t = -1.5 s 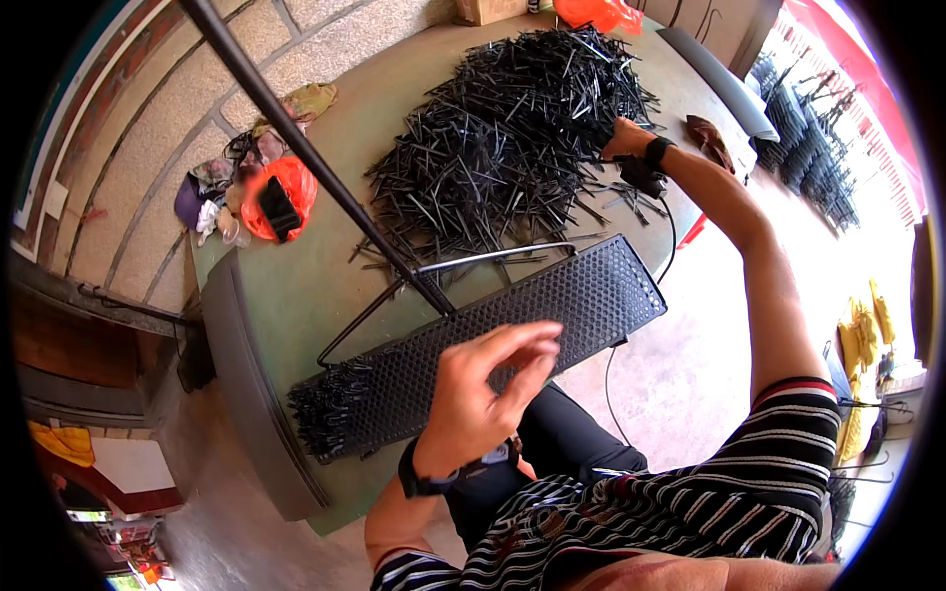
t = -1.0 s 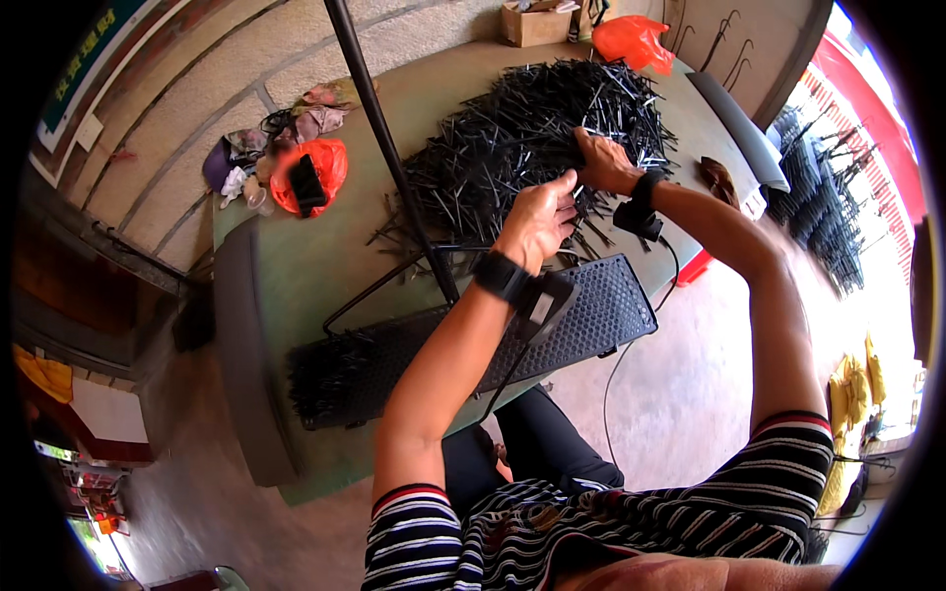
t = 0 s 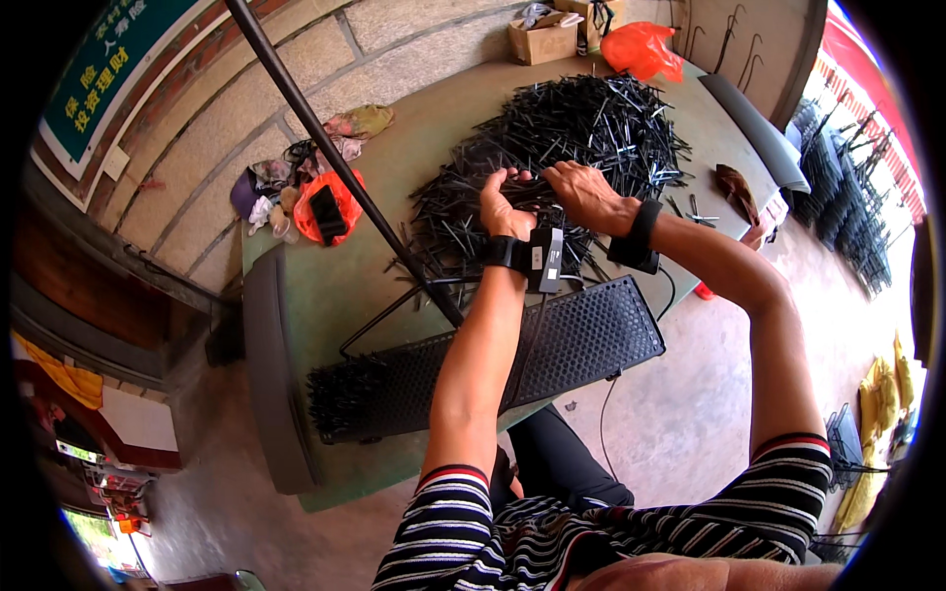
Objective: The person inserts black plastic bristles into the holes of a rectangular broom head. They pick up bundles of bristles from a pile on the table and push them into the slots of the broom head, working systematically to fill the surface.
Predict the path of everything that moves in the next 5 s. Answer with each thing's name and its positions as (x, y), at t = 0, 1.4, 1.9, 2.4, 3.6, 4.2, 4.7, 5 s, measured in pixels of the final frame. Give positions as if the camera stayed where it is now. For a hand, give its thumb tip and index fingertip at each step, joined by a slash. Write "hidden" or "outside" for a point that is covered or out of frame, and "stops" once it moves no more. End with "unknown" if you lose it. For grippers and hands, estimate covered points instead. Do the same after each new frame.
bundle of black plastic bristles: (523, 189) (534, 195) (509, 189) (509, 190) (517, 336) (331, 450) (347, 453) (349, 456)
left hand: (499, 168)/(505, 172) (534, 170)/(531, 172) (492, 162)/(491, 162) (497, 164)/(486, 166) (524, 305)/(528, 276) (352, 446)/(337, 439) (363, 449)/(336, 436) (367, 452)/(326, 442)
right hand: (561, 193)/(547, 176) (561, 204)/(563, 196) (563, 218)/(572, 230) (555, 211)/(560, 228) (639, 411)/(625, 394) (365, 506)/(353, 441) (343, 488)/(330, 438) (342, 484)/(339, 451)

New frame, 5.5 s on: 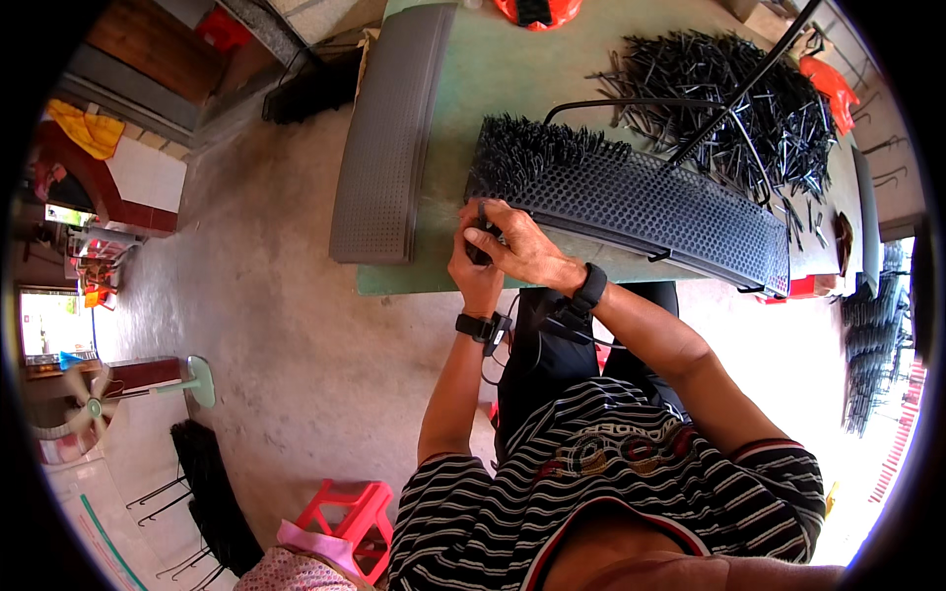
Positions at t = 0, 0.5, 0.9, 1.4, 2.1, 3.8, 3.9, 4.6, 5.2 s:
bundle of black plastic bristles: (480, 242) (479, 239) (456, 241) (483, 273) (511, 269) (549, 250) (544, 249) (526, 248) (526, 247)
left hand: (502, 237)/(472, 213) (490, 239)/(474, 220) (482, 237)/(474, 226) (488, 262)/(501, 251) (536, 270)/(534, 258) (574, 252)/(569, 237) (573, 251)/(568, 236) (564, 256)/(554, 241) (561, 252)/(555, 243)
right hand: (467, 234)/(472, 224) (473, 208)/(474, 214) (513, 170)/(503, 194) (489, 242)/(493, 229) (534, 247)/(544, 245) (587, 271)/(590, 225) (589, 266)/(595, 219) (572, 214)/(570, 213) (572, 205)/(565, 202)

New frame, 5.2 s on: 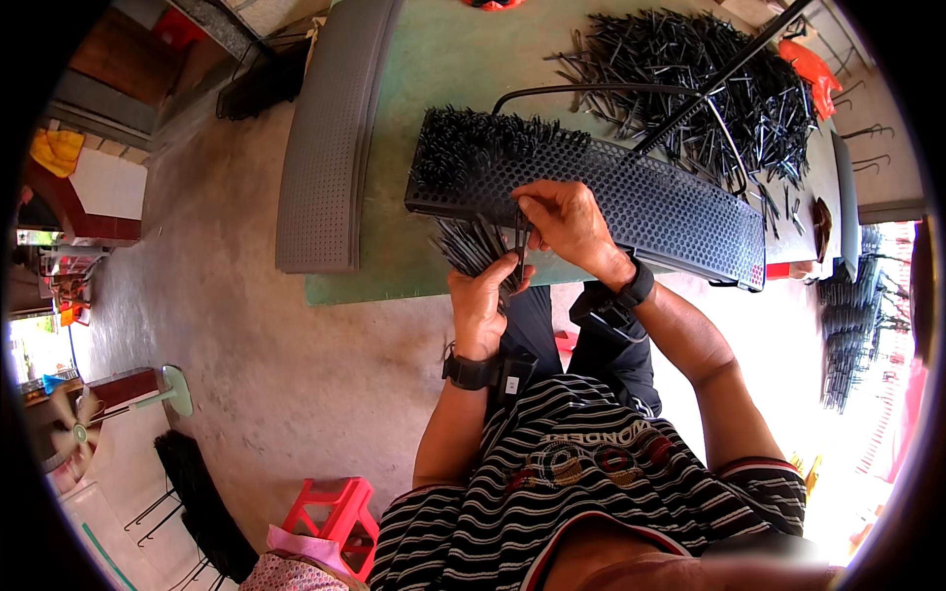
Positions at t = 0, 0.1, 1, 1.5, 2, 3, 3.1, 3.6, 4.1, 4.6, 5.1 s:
left hand: (514, 254)/(508, 244) (514, 253)/(507, 247) (501, 249)/(493, 241) (506, 246)/(497, 236) (502, 249)/(491, 238) (513, 247)/(499, 237) (503, 248)/(488, 236) (501, 255)/(493, 245) (504, 253)/(492, 235) (499, 251)/(490, 236) (511, 251)/(500, 234)
right hand: (524, 204)/(518, 199) (524, 207)/(518, 201) (518, 138)/(519, 130) (514, 176)/(512, 175) (512, 142)/(514, 129) (518, 220)/(515, 217) (526, 210)/(520, 200) (512, 149)/(515, 127) (501, 190)/(505, 186) (502, 150)/(503, 139) (490, 205)/(494, 192)

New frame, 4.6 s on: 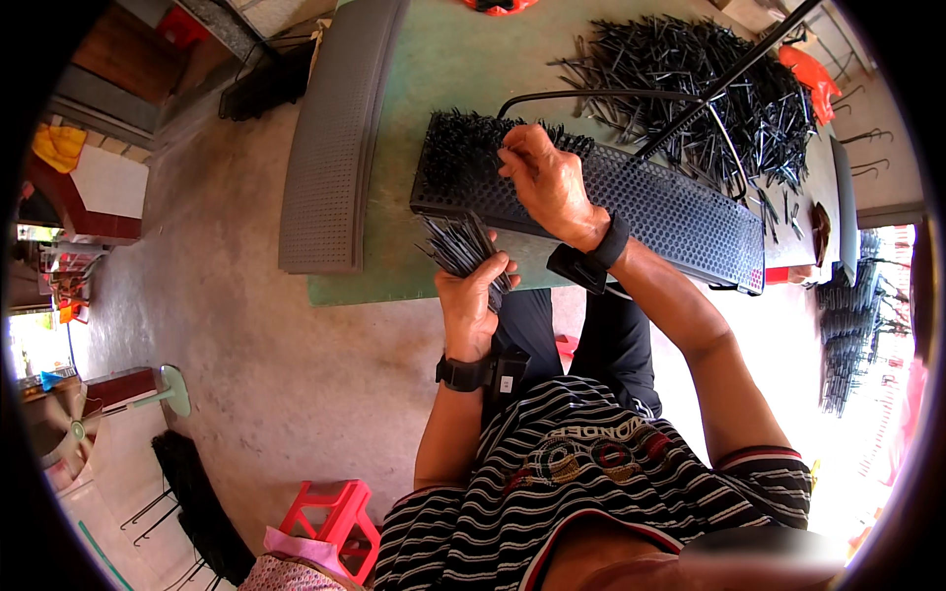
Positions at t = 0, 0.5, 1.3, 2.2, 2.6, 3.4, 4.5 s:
bundle of black plastic bristles: (464, 248) (476, 248) (458, 250) (448, 253) (447, 253) (464, 253) (464, 270)
left hand: (503, 253)/(494, 238) (515, 254)/(504, 237) (496, 248)/(489, 239) (482, 254)/(475, 247) (482, 254)/(475, 245) (502, 255)/(494, 245) (487, 262)/(492, 263)
right hand: (507, 154)/(509, 143) (495, 207)/(498, 195) (503, 214)/(501, 206) (499, 160)/(504, 140) (491, 169)/(491, 158) (508, 155)/(512, 149) (491, 176)/(499, 174)

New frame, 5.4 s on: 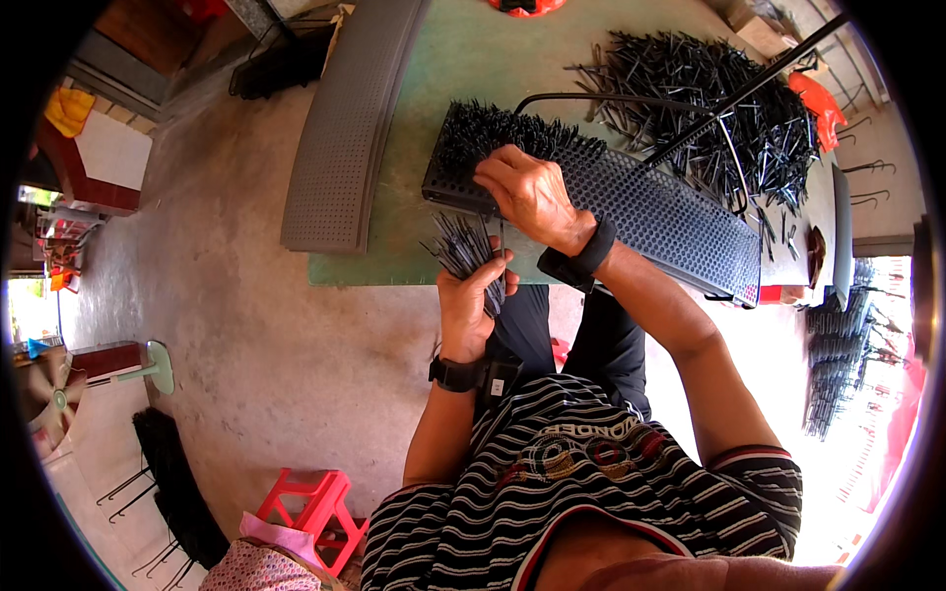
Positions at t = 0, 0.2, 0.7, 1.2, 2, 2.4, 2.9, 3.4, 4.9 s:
bundle of black plastic bristles: (469, 253) (468, 253) (508, 243) (504, 243) (509, 245) (500, 244) (497, 243) (507, 238) (500, 236)
single black plastic bristle: hidden hidden hidden (546, 239) (555, 218) hidden hidden hidden hidden
left hand: (501, 259)/(495, 243) (501, 262)/(499, 242) (535, 253)/(534, 233) (535, 246)/(530, 231) (545, 258)/(536, 240) (532, 254)/(524, 238) (527, 254)/(519, 237) (538, 256)/(534, 232) (521, 232)/(520, 223)
right hand: (484, 178)/(485, 167) (495, 196)/(500, 192) (538, 230)/(542, 239) (546, 226)/(541, 224) (572, 174)/(568, 179) (565, 139)/(575, 129) (534, 154)/(537, 149) (537, 186)/(537, 194) (554, 262)/(537, 249)

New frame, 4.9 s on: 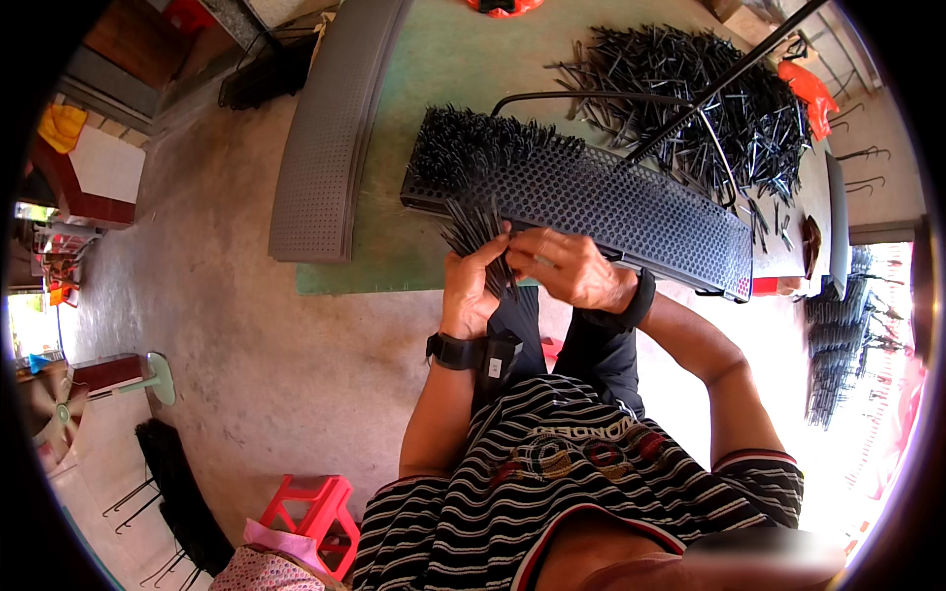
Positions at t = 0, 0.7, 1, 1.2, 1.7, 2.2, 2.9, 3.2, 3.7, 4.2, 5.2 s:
left hand: (503, 234)/(501, 225) (505, 245)/(502, 245) (504, 246)/(502, 247) (504, 245)/(501, 247) (516, 247)/(509, 239) (511, 250)/(504, 240) (521, 247)/(518, 238) (515, 250)/(512, 236) (510, 251)/(508, 237) (524, 257)/(523, 240) (513, 260)/(514, 242)
right hand: (536, 264)/(516, 251) (537, 150)/(541, 138) (526, 143)/(531, 132) (519, 146)/(523, 136) (511, 186)/(517, 185) (525, 142)/(528, 131) (512, 190)/(513, 193) (537, 144)/(529, 140) (503, 157)/(498, 148) (511, 174)/(511, 178) (492, 167)/(490, 158)

